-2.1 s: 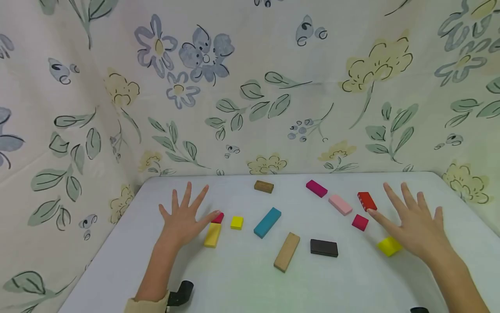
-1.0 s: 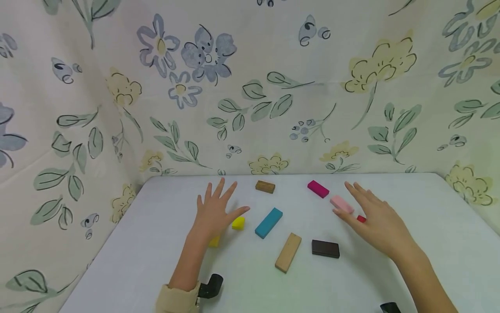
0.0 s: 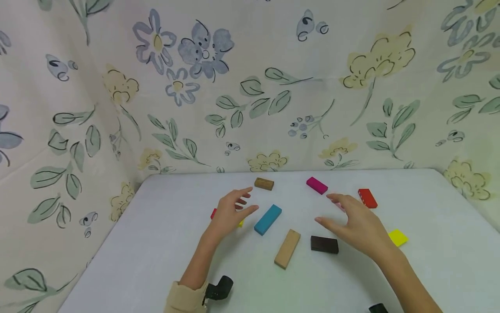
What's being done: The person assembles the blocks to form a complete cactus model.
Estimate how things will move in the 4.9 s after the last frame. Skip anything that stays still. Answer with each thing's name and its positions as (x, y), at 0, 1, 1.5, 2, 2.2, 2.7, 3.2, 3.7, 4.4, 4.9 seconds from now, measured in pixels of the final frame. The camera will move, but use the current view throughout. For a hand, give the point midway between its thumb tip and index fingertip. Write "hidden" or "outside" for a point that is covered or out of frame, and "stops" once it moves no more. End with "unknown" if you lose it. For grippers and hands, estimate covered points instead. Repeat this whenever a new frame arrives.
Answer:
long blue block: (268, 219) (270, 219) (272, 222) (273, 223) stops
long natural wood block: (287, 249) (287, 249) (287, 248) (286, 250) (285, 253) (285, 258) (284, 261) stops
left hand: (255, 199) (266, 220) (268, 224) (271, 221) stops
right hand: (323, 210) (294, 244) (290, 250) (288, 252) (288, 253) (286, 257) (288, 263) (289, 265) (286, 264) (285, 260)

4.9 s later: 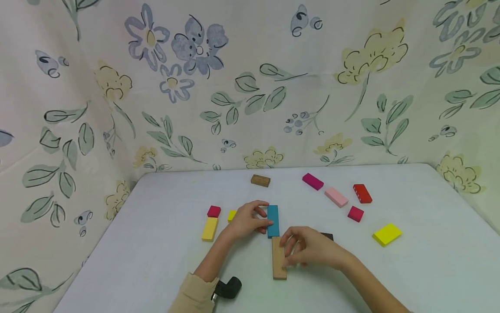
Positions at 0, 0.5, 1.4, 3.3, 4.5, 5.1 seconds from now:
long natural wood block: (279, 257) (279, 258) (275, 262) stops
right hand: (281, 256) (281, 258) (277, 262) (275, 266) (291, 244) (313, 219)

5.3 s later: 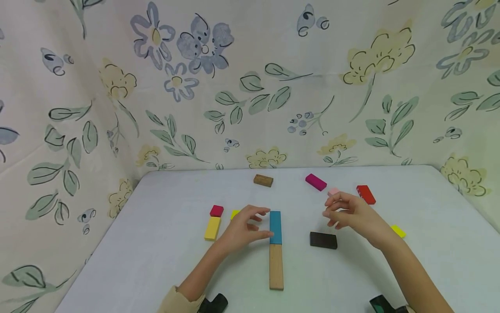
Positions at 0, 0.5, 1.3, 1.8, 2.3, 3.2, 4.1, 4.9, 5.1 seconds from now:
small crimson square block: (360, 215) (360, 215) (360, 215) (360, 215) (360, 214) (358, 209) (335, 195) (303, 195) (297, 195)
left hand: (271, 223) (275, 231) (277, 241) stops
right hand: (326, 211) (347, 198) (365, 203) (362, 212) (361, 216) (359, 210) (332, 197) (302, 197) (296, 197)

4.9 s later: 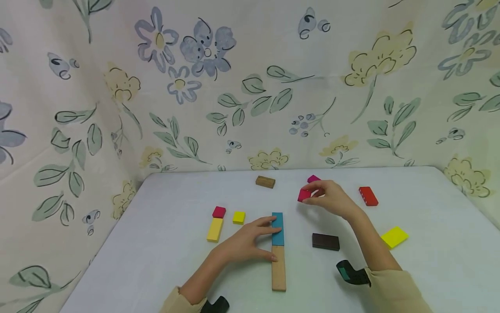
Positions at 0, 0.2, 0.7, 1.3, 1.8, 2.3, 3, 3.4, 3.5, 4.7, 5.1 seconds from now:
small crimson square block: (305, 196) (299, 197) (288, 198) (284, 201) (284, 202) (281, 203) (277, 205) stops
right hand: (304, 198) (298, 198) (287, 199) (282, 201) (284, 199) (282, 201) (278, 204) stops

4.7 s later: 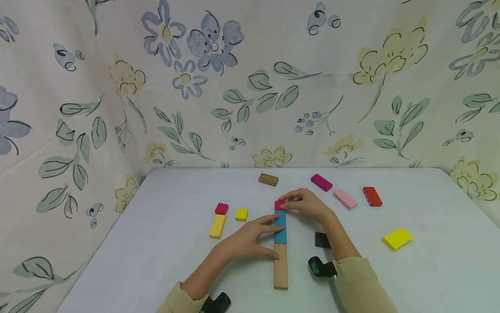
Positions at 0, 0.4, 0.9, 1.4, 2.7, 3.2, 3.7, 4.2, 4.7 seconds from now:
right hand: (280, 205) (280, 205) (280, 204) (283, 202) (316, 229) (324, 237) (328, 241) (325, 236) (323, 230)

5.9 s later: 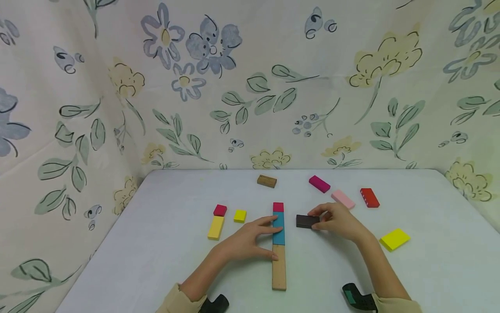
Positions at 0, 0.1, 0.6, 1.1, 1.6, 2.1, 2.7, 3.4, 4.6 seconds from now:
dark brown block: (308, 222) (307, 221) (301, 220) (297, 219) stops
right hand: (311, 223) (310, 222) (304, 222) (301, 221) (300, 221) (300, 220) (300, 220) (303, 218) (344, 209)

